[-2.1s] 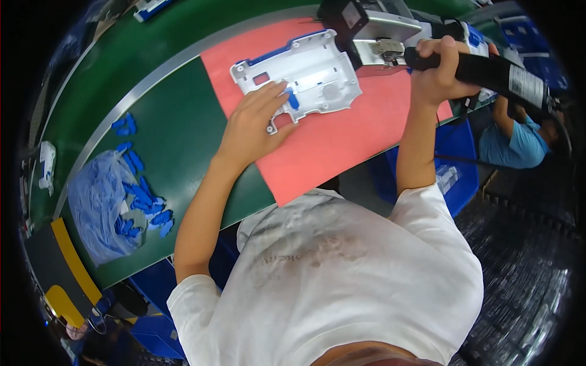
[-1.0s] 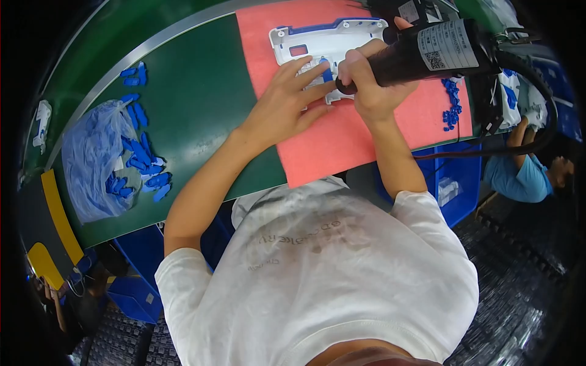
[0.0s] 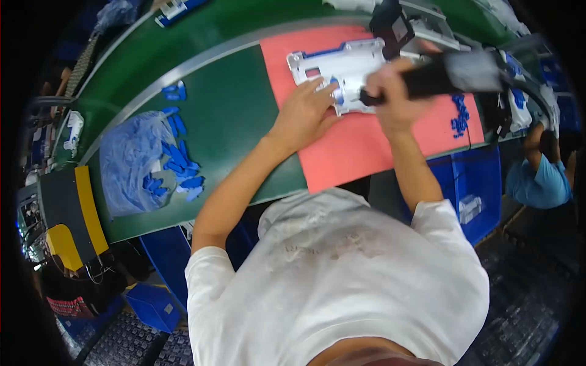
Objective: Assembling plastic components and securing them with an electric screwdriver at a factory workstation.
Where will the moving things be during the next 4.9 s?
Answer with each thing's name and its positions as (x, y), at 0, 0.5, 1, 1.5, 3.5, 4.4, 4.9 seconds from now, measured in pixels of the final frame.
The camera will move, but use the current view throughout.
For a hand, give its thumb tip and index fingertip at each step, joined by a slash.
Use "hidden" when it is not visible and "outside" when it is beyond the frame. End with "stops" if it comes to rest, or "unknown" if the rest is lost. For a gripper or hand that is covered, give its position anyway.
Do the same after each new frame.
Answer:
black electric screwdriver: (438, 77) (454, 58) (479, 82) (440, 42) stops
white and blue plastic housing: (339, 75) (264, 0) (144, 46) stops
white and blue plastic housing: (353, 4) (353, 4) (353, 4) outside (325, 82) stops
oblong blue plastic piece: hidden hidden hidden hidden (230, 89) (324, 100) (324, 101)
left hand: (338, 117)/(333, 99) (242, 21)/(235, 27) (304, 8)/outside outside (226, 95)/(226, 81) (318, 112)/(308, 93) (318, 139)/(321, 111)
right hand: (393, 72)/(398, 64) (407, 59)/(429, 37) (418, 91)/(435, 79) (440, 104)/(446, 92) (375, 110)/(368, 102) (323, 94)/(319, 83) (328, 91)/(330, 79)

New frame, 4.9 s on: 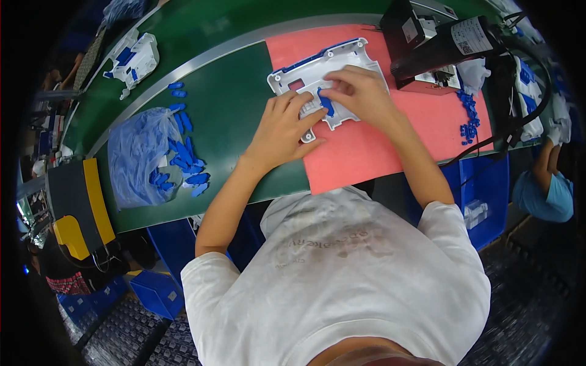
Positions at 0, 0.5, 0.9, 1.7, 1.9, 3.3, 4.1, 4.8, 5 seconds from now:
black electric screwdriver: (447, 48) (482, 67) (514, 81) (396, 28) (395, 29) (500, 73) (494, 72) (404, 38) (397, 37)
oblong blue plastic piece: (326, 102) (337, 89) stops
left hand: (321, 140)/(323, 112) (320, 131)/(328, 109) (325, 114)/(339, 98) (333, 114)/(343, 98) (334, 115)/(343, 99) (330, 116)/(338, 97) (332, 115)/(338, 98) (335, 115)/(346, 83) (334, 115)/(344, 85)
right hand: (330, 93)/(332, 81) (435, 53)/(456, 49) (489, 54)/(496, 58) (344, 30)/(374, 5) (343, 32)/(371, 5) (468, 52)/(493, 47) (467, 54)/(489, 47) (351, 43)/(382, 12) (348, 43)/(376, 14)

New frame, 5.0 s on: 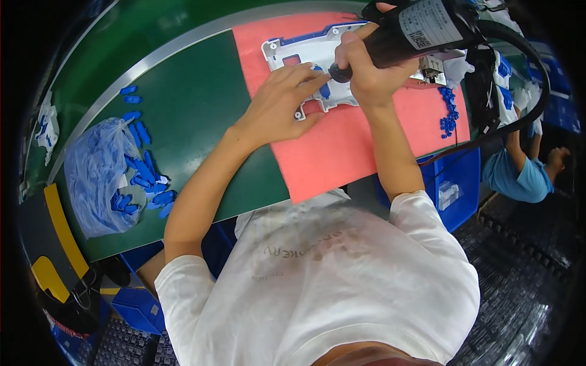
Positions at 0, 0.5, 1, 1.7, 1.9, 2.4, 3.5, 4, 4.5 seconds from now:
black electric screwdriver: (407, 35) (411, 56) (520, 124) (492, 94) (423, 44) (408, 41) (521, 118) (498, 104) (417, 68)
left hand: (316, 112)/(328, 79) (317, 113)/(323, 77) (315, 113)/(324, 84) (315, 113)/(323, 75) (320, 115)/(325, 74) (319, 115)/(321, 77) (315, 117)/(322, 87) (316, 118)/(325, 85) (321, 114)/(330, 94)
right hand: (347, 35)/(384, 4) (345, 48)/(377, 26) (496, 81)/(493, 87) (460, 66)/(493, 52) (364, 37)/(405, 6) (341, 42)/(376, 8) (501, 82)/(502, 84) (469, 77)/(501, 67) (356, 61)/(388, 31)

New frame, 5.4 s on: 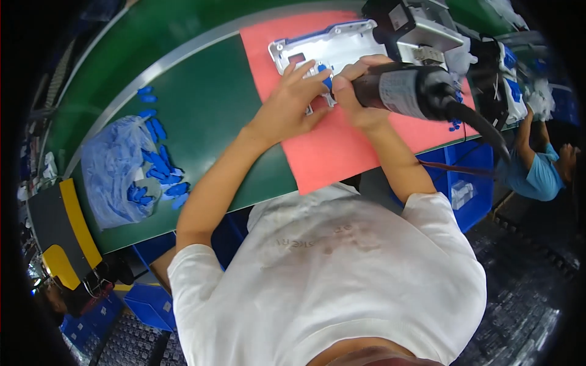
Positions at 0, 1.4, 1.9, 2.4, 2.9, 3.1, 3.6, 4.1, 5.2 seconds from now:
black electric screwdriver: (403, 90) (484, 62) stops
white and blue plastic housing: hidden hidden outside outside outside outside (254, 0) (296, 80) (304, 78)
oblong blue plastic piece: hidden hidden hidden hidden hidden hidden hidden (145, 103) (162, 93)
small blue plastic button: hidden hidden hidden hidden hidden hidden (449, 129) (418, 109) (292, 104)
left hand: (325, 112)/(324, 92) (216, 30)/(198, 14) (203, 39)/(179, 32) (209, 33)/(188, 22) outside outside (213, 13)/outside (316, 109)/(323, 104) (159, 102)/(156, 92)
right hand: (340, 75)/(365, 55) (407, 89)/(412, 85) (401, 89)/(404, 90) (422, 9)/(426, 5) (438, 116)/(449, 113) (438, 127)/(449, 122) (441, 128)/(445, 129) (417, 112)/(413, 101) (303, 77)/(298, 69)

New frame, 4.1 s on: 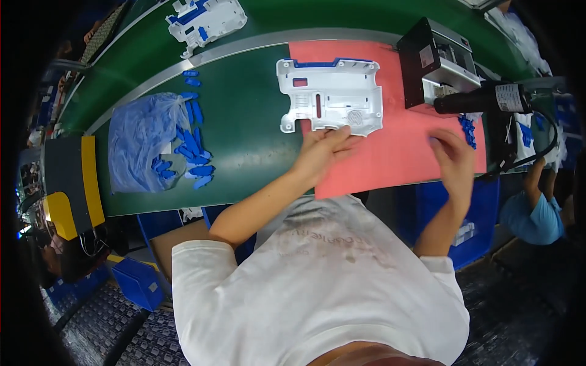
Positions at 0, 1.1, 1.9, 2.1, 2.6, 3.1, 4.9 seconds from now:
black electric screwdriver: (483, 100) (483, 100) (483, 100) (483, 100) (483, 100) (522, 129) (420, 57)
white and blue plastic housing: (330, 96) (360, 86) stops
oblong blue plastic piece: (192, 82) (205, 79) (326, 106) (324, 111) (355, 98) stops
small blue plastic button: (432, 141) (323, 116) hidden hidden hidden hidden hidden
left hand: (343, 126)/(349, 122) (200, 87)/(199, 77) (303, 95)/(304, 84) (309, 134)/(316, 110) (313, 133)/(322, 117) (318, 130)/(325, 113) (349, 122)/(356, 105)
right hand: (431, 144)/(429, 133) (338, 95)/(335, 87) (326, 94)/(325, 87) (321, 102)/(323, 94) (439, 83)/(484, 90) (503, 101)/(521, 98) (383, 42)/(428, 28)

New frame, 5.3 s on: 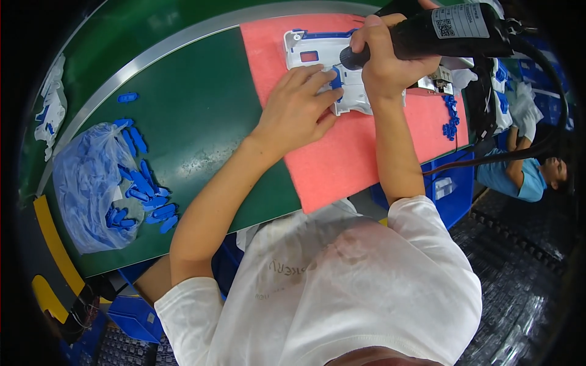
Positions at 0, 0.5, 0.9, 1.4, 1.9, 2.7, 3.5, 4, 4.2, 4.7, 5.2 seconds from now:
black electric screwdriver: (426, 35) (423, 29) (524, 132) (507, 105) (442, 54) (433, 62) (502, 93) (444, 57) (436, 53) (423, 58) (488, 98)
left hand: (329, 112)/(337, 93) (329, 112)/(336, 93) (327, 111)/(337, 90) (324, 112)/(332, 91) (330, 111)/(344, 76) (332, 113)/(338, 78) (326, 110)/(334, 80) (336, 114)/(342, 73) (335, 114)/(335, 75) (334, 116)/(330, 79) (332, 112)/(328, 81)
right hand: (373, 15)/(424, 0) (356, 16)/outside (518, 97)/(537, 107) (488, 79)/(514, 80) (395, 35)/(442, 14) (372, 45)/(418, 26) (487, 71)/(514, 76) (394, 42)/(440, 18) (382, 39)/(432, 15) (357, 50)/(407, 22) (459, 69)/(482, 67)

